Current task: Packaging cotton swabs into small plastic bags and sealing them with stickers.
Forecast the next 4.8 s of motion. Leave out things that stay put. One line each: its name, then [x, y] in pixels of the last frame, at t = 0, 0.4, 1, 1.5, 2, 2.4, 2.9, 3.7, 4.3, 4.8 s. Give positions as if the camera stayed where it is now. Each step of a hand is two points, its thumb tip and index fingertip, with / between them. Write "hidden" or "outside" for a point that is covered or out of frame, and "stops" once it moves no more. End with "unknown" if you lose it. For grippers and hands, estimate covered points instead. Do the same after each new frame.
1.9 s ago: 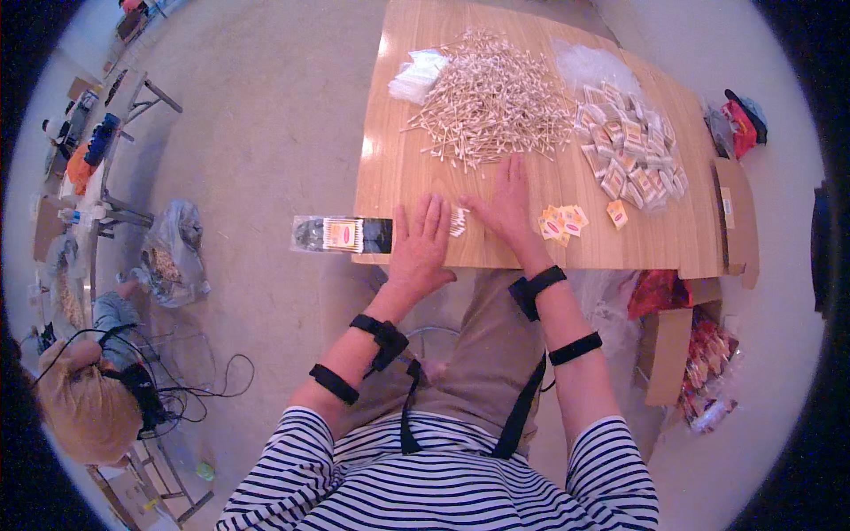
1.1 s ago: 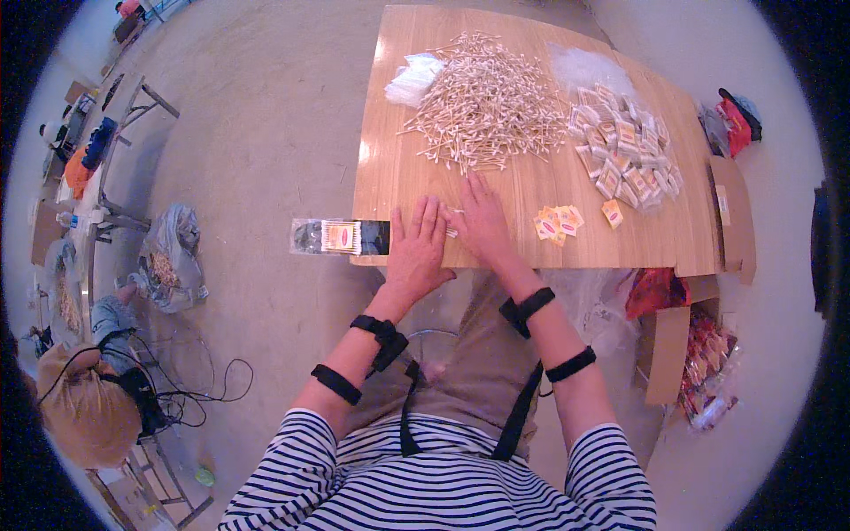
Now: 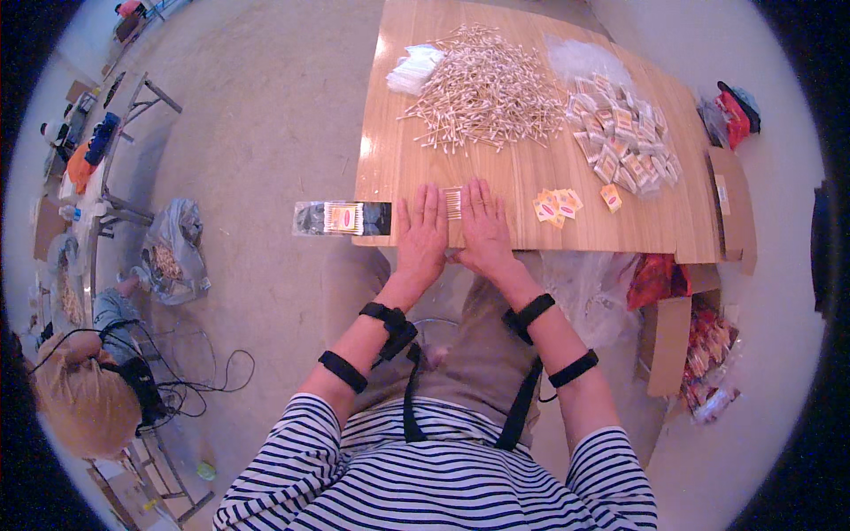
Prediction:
bunch of cotton swabs: [453, 203] [450, 206] [430, 209] [436, 209] [441, 209] [436, 212] [433, 211] [429, 210] [432, 212] [386, 220]
left hand: [438, 239]/[439, 193] [433, 239]/[437, 195] [417, 254]/[409, 190] [419, 247]/[423, 192] [415, 234]/[422, 192] [418, 230]/[423, 193] [422, 232]/[425, 195] [381, 274]/[361, 250] [336, 206]/[341, 213] [345, 205]/[347, 210]
right hand: [453, 255]/[466, 189] [453, 253]/[461, 190] [441, 249]/[445, 191] [435, 241]/[434, 192] [459, 242]/[460, 193] [443, 246]/[441, 198] [440, 229]/[435, 193] [435, 256]/[440, 195] [432, 261]/[441, 197] [392, 267]/[398, 201]

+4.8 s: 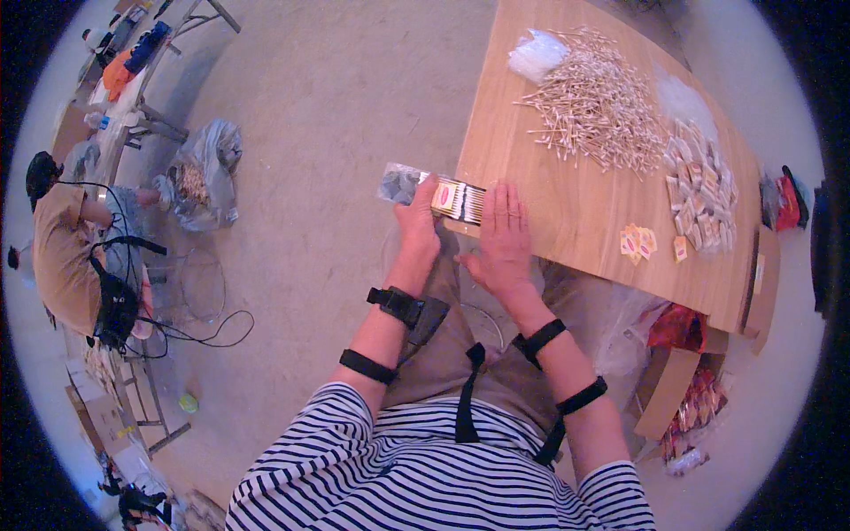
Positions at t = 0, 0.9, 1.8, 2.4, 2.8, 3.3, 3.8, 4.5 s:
left hand: [431, 176]/[428, 180] [431, 177]/[433, 182] [430, 174]/[432, 179] [420, 176]/[425, 184] [400, 165]/[404, 169] [408, 168]/[403, 169] [409, 168]/[403, 170] [402, 165]/[404, 167]
right hand: [464, 255]/[493, 190] [443, 229]/[471, 179] [449, 249]/[496, 196] [442, 243]/[479, 188] [444, 243]/[483, 186] [443, 244]/[472, 184] [439, 240]/[467, 183] [445, 236]/[472, 178]

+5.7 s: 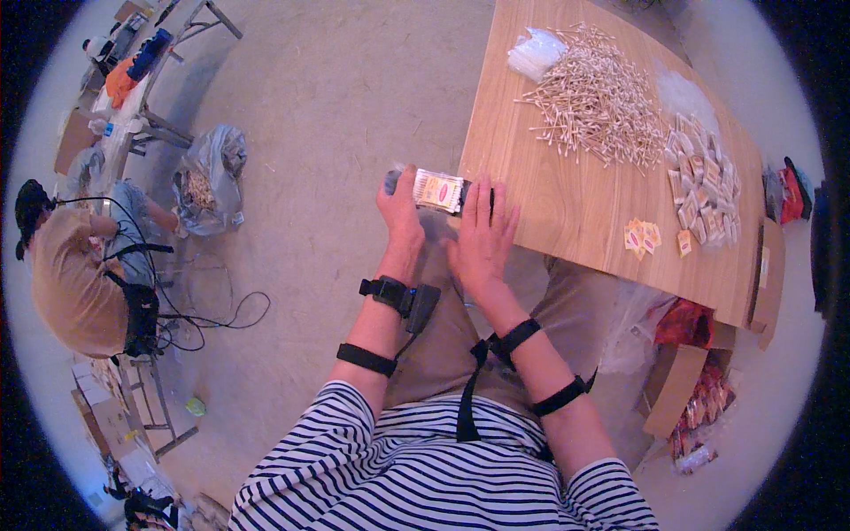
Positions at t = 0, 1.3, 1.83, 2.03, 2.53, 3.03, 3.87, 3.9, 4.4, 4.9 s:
left hand: [410, 167]/[408, 170] [400, 173]/[409, 181] [406, 180]/[412, 187] [406, 168]/[411, 173] [372, 189]/[376, 197] [468, 210]/[460, 200] [530, 253]/[529, 204] [527, 255]/[525, 204] [521, 270]/[535, 210] [525, 271]/[540, 213]
right hand: [445, 238]/[474, 184] [441, 241]/[460, 181] [443, 235]/[461, 174] [443, 235]/[461, 174] [482, 206]/[511, 167] [515, 189]/[537, 158] [544, 197]/[546, 189] [543, 199]/[545, 191] [557, 172]/[563, 169] [551, 198]/[553, 196]

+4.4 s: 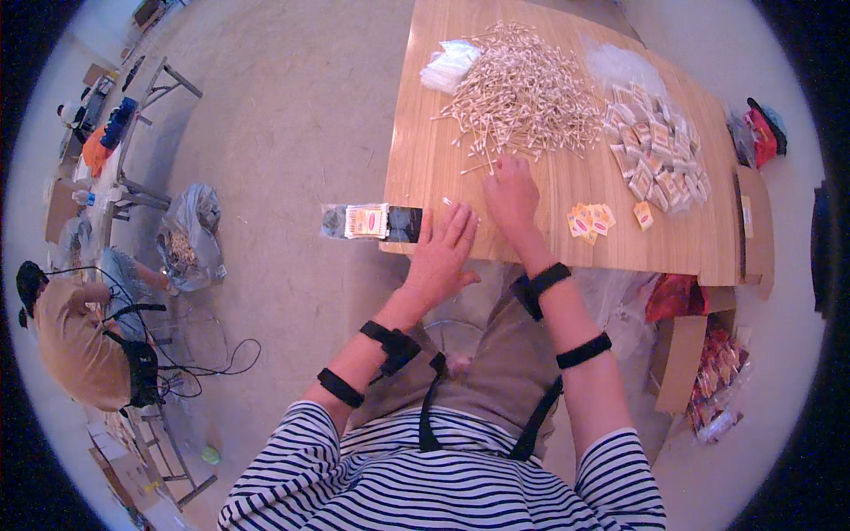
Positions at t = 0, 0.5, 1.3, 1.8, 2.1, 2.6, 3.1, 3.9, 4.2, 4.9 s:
bunch of cotton swabs: [456, 207] [460, 210] [466, 206] [461, 206] [469, 205] [469, 206] stops
left hand: [474, 280]/[473, 219] [477, 280]/[478, 221] [479, 278]/[479, 221] [479, 275]/[479, 213] [483, 274]/[482, 208] [482, 274]/[482, 206] [483, 274]/[483, 206] [468, 266]/[452, 203] [463, 268]/[454, 203] [460, 264]/[461, 190]
right hand: [491, 176]/[498, 172] [492, 203]/[495, 201] [487, 203]/[485, 197] [473, 178]/[473, 173] [486, 188]/[488, 181] [488, 189]/[492, 188] [489, 182]/[491, 180] [470, 256]/[493, 195] [466, 261]/[490, 198] [466, 264]/[489, 198]

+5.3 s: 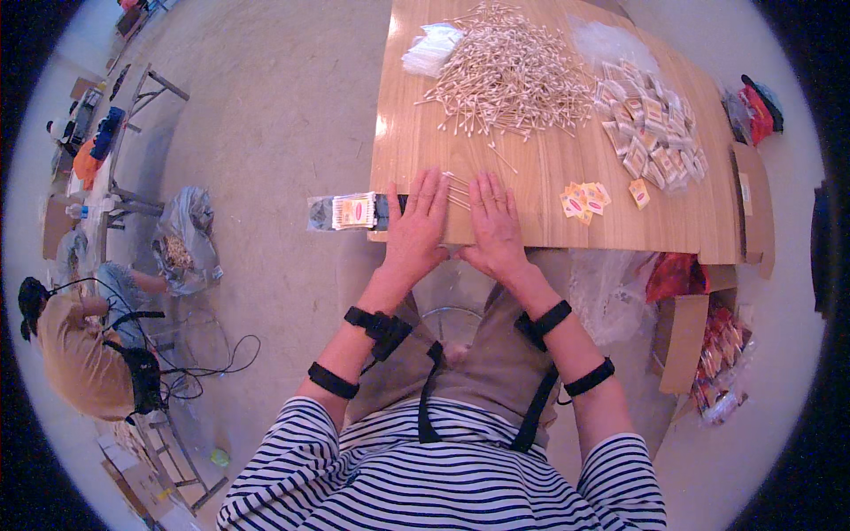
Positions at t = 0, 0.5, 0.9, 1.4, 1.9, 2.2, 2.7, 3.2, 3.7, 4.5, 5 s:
bunch of cotton swabs: [460, 192] [459, 192] [465, 198] [473, 201] [473, 202] [472, 200] [470, 202] [471, 201] [479, 197] [468, 195] [464, 188]
single cotton swab: [503, 158] [503, 158] [503, 158] [501, 157] [475, 182] [472, 181] hidden hidden hidden hidden hidden
left hand: [446, 254]/[444, 180] [445, 258]/[446, 189] [451, 254]/[461, 186] stops
right hand: [465, 247]/[475, 181] [463, 247]/[475, 181] [463, 249]/[472, 183] [501, 181]/[503, 171] [508, 154]/[511, 151] [495, 177]/[495, 175] [465, 160]/[462, 154] [478, 142]/[481, 139] [512, 153]/[511, 151] [478, 169]/[478, 169] [468, 180]/[469, 176]

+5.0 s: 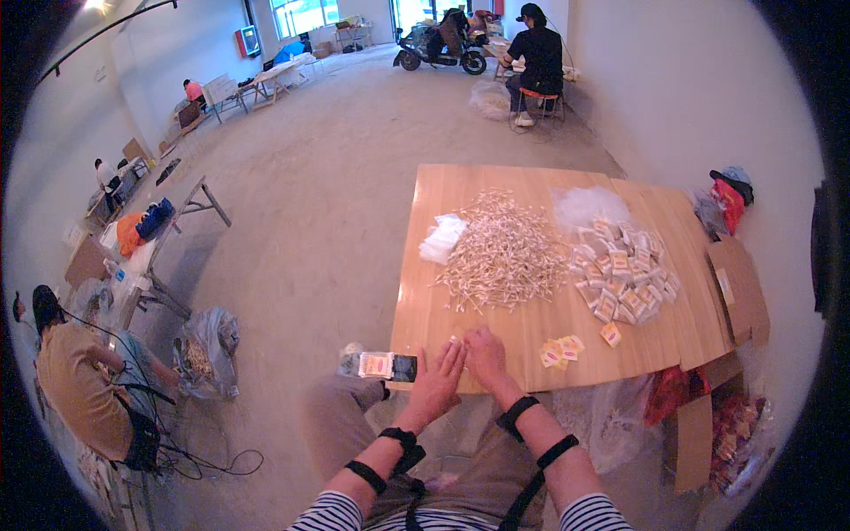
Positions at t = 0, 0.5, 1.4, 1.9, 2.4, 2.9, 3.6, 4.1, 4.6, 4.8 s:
bunch of cotton swabs: [464, 352] [468, 359] [452, 358] [452, 358] [452, 358] [452, 359] [454, 359] [464, 364] [474, 368] [474, 365]
left hand: [457, 401]/[461, 350] [460, 405]/[461, 352] [435, 406]/[433, 359] [439, 407]/[437, 363] [444, 403]/[442, 360] [443, 405]/[439, 357] [449, 403]/[443, 355] [462, 404]/[462, 353] stops
right hand: [467, 345]/[467, 342] [470, 353]/[469, 346] [466, 397]/[466, 353] [464, 400]/[466, 353] [463, 400]/[466, 354] [463, 399]/[466, 353] [462, 400]/[466, 354] [463, 399]/[466, 352] [447, 303]/[457, 303] [467, 307]/[473, 305]

